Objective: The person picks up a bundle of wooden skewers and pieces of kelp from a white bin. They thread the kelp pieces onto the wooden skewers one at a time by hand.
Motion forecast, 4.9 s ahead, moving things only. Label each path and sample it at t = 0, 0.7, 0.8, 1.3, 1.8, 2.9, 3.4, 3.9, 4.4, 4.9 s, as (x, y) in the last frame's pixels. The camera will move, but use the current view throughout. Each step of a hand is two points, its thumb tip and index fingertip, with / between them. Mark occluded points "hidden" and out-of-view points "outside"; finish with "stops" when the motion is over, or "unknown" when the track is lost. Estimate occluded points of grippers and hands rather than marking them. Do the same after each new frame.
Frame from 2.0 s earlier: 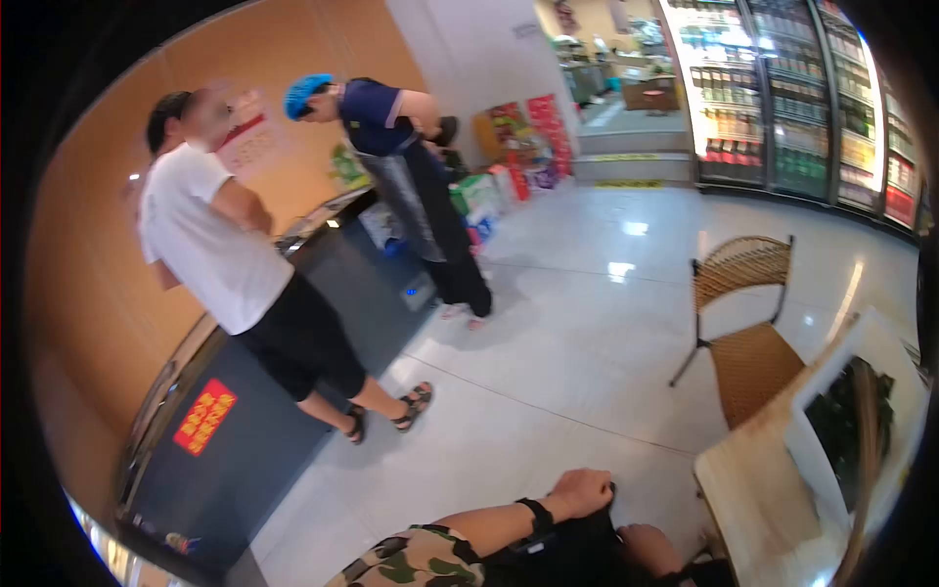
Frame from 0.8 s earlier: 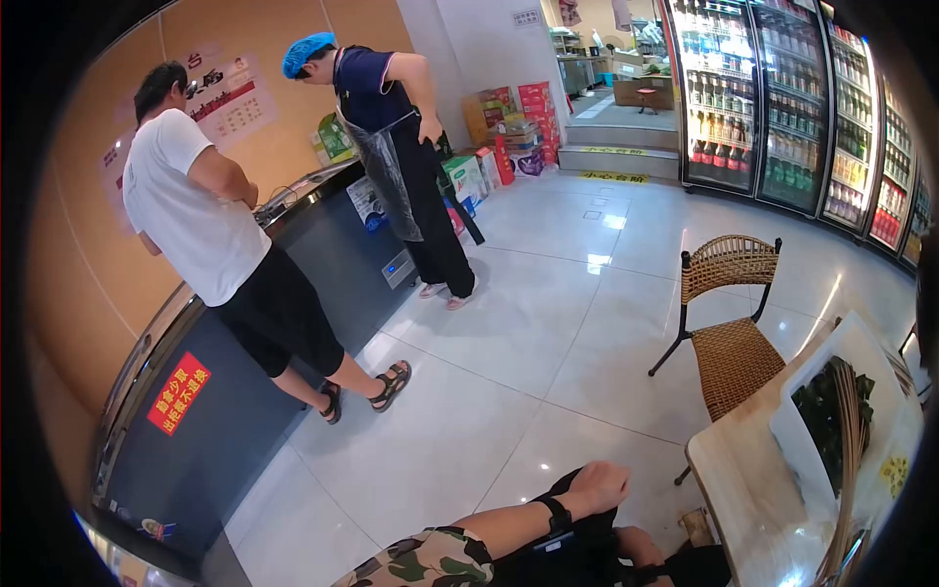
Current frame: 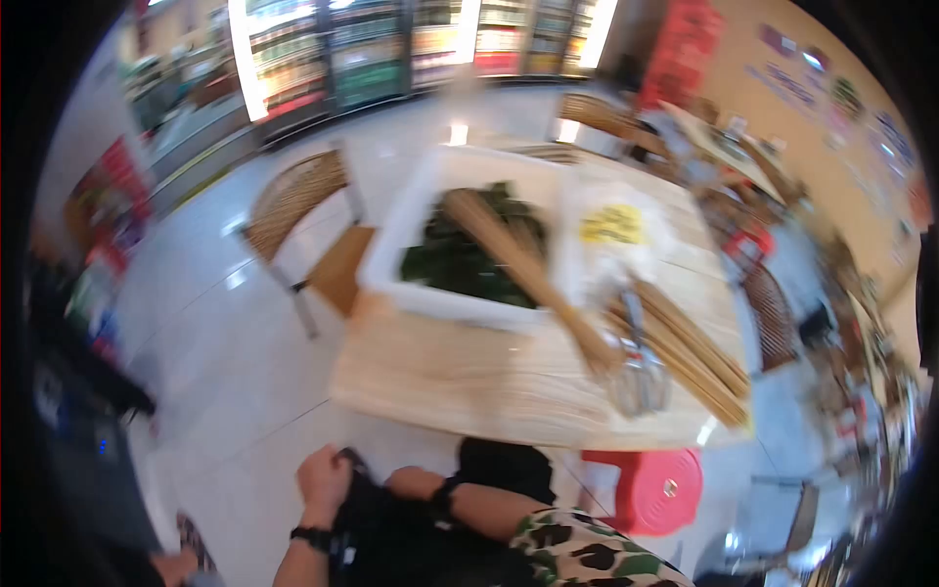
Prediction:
metal scissors: (637, 360) (637, 360) (637, 360) (641, 349) (698, 315) (699, 290) stops
white plastic bag with yellow print: (619, 227) (619, 227) (619, 227) (619, 227) (619, 227) (619, 227) (624, 210) (662, 149) (593, 191) (617, 194)
clear plastic bag: (605, 279) (605, 279) (605, 279) (605, 279) (605, 279) (605, 279) (611, 257) (623, 206) (575, 243) (576, 240)
left hand: (341, 460)/(338, 461) (340, 455)/(338, 457) (336, 456)/(334, 457) (340, 455)/(338, 458) (341, 454)/(339, 457) (337, 456)/(336, 458) (326, 457)/(326, 459) (315, 466)/(316, 467) (317, 458)/(316, 461) (317, 458)/(317, 461)
right hand: (394, 488)/(397, 487) (540, 513)/(512, 496) (607, 436)/(589, 414) (637, 381)/(652, 362) (705, 340)/(708, 324) (657, 280)/(675, 250) (648, 225)/(646, 211) (690, 169)/(686, 161) (590, 238)/(606, 214) (598, 287)/(616, 276)

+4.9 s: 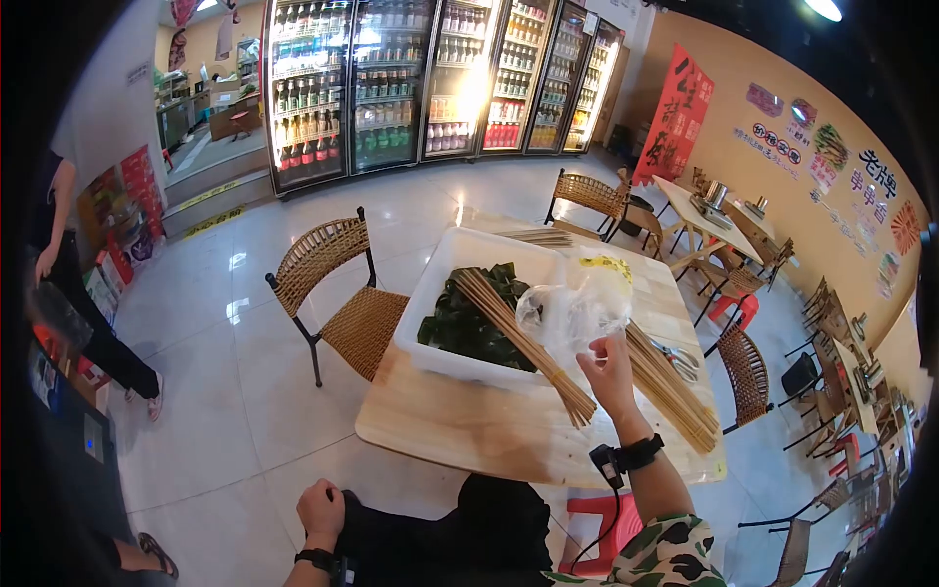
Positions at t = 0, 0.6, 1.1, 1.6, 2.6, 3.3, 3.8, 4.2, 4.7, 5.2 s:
white plastic bag with yellow print: (600, 279) (607, 278) (607, 278) (610, 280) (544, 271) stops
clear plastic bag: (565, 318) (592, 323) (592, 323) (591, 320) (581, 316) (579, 324) stops
white plastic bin of kelp: (481, 310) (484, 310) (466, 367) (463, 362) (464, 358) (461, 374) (458, 373) (462, 376) (454, 375) (454, 374)
banded bundle of wooden skewers: (527, 343) (527, 343) (527, 343) (527, 343) (527, 343) (527, 343) (527, 343) (527, 343) (512, 416) (540, 385)
left hand: (334, 489)/(333, 493) (331, 495)/(330, 497) (343, 493)/(338, 477) (454, 463)/(452, 443) (476, 452)/(460, 438) (463, 472)/(443, 461) (461, 468)/(436, 456) (452, 468)/(427, 455) (441, 473)/(413, 462) (440, 473)/(414, 463)
right hand: (581, 355)/(596, 347) (549, 365)/(571, 333) (555, 434)/(568, 390) (612, 338)/(633, 318) (552, 326)/(552, 310) (545, 299)/(555, 273) (539, 309)/(557, 288) (521, 376)/(531, 339) (477, 437)/(481, 389) (493, 388)/(496, 369)

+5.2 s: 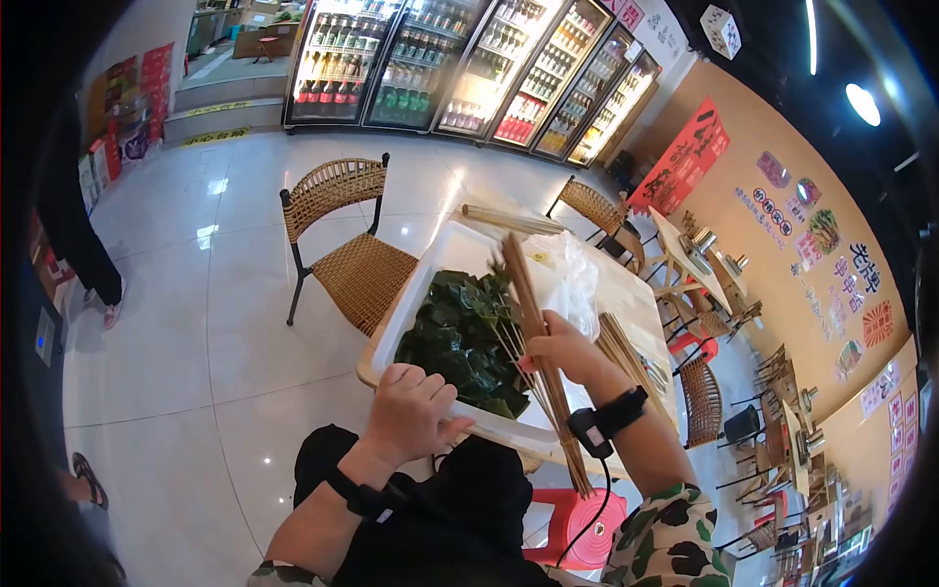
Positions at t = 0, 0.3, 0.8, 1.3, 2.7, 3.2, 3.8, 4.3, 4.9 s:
banded bundle of wooden skewers: (544, 360) (546, 367) (540, 373) (535, 379) (536, 360) (540, 360) (555, 361) (563, 364) (567, 363)
left hand: (469, 420)/(443, 407) (472, 421)/(449, 404) (495, 382)/(490, 368) (546, 311)/(544, 308) (524, 305)/(516, 293) (527, 305)/(523, 297) (514, 328)/(508, 318) (532, 337)/(533, 335) (514, 327)/(500, 335)
right hand: (524, 346)/(525, 331) (534, 339)/(530, 331) (541, 340)/(532, 324) (546, 332)/(539, 320) (539, 327)/(536, 312) (540, 328)/(536, 310) (567, 317)/(553, 298) (576, 317)/(567, 302) (575, 316)/(567, 304)

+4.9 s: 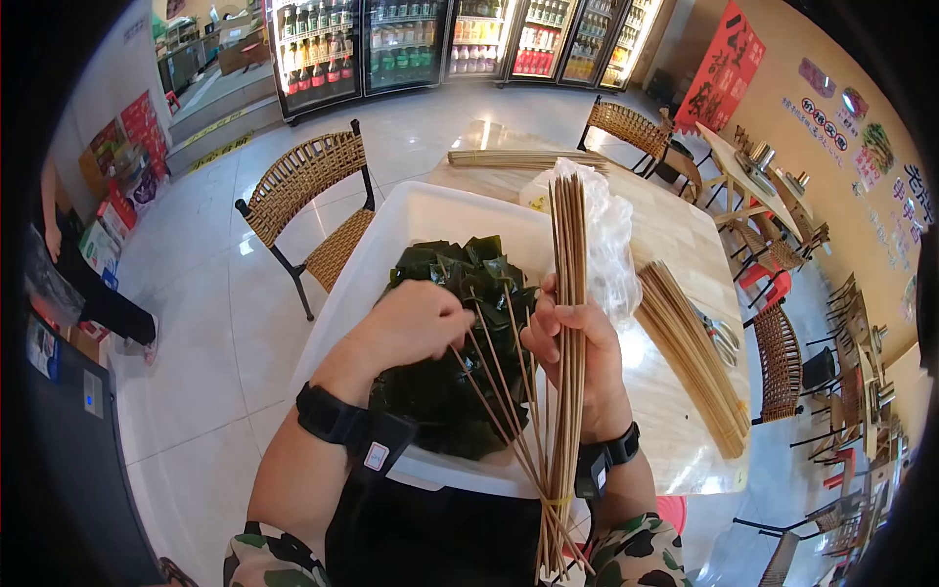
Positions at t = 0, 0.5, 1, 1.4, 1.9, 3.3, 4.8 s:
banded bundle of wooden skewers: (566, 374) (571, 370) (570, 368) (571, 365) (572, 368) (560, 373) (521, 379)
left hand: (475, 328)/(463, 338) (488, 376)/(464, 395) (521, 363)/(504, 383) (526, 349)/(535, 362) (526, 349)/(523, 354) (515, 318)/(524, 313) (515, 302)/(515, 314)
right hand: (562, 309)/(550, 285) (569, 305)/(557, 282) (570, 305)/(560, 282) (570, 307)/(555, 280) (578, 299)/(561, 276) (581, 301)/(570, 287) (534, 301)/(530, 284)

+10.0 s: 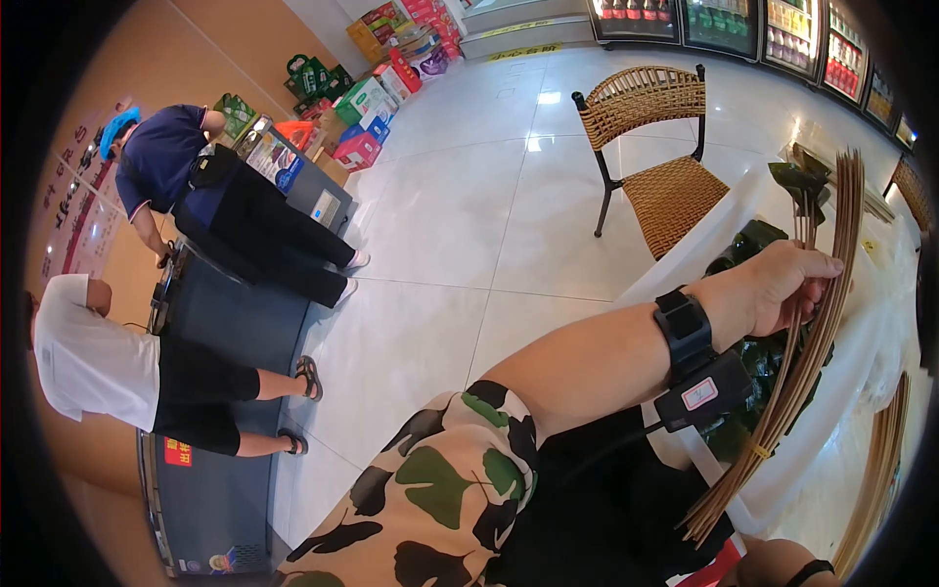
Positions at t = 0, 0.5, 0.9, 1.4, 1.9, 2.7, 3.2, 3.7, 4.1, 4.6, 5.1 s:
clear plastic bag: (889, 330) (889, 330) (889, 330) (889, 330) (889, 330) (886, 362) (889, 403) (879, 410) (888, 450) (888, 450) (883, 424)
banded bundle of wooden skewers: hidden (805, 362) (817, 349) (881, 354) (873, 365) (863, 365) (861, 363) (860, 362) (857, 370) (854, 381) (851, 387)

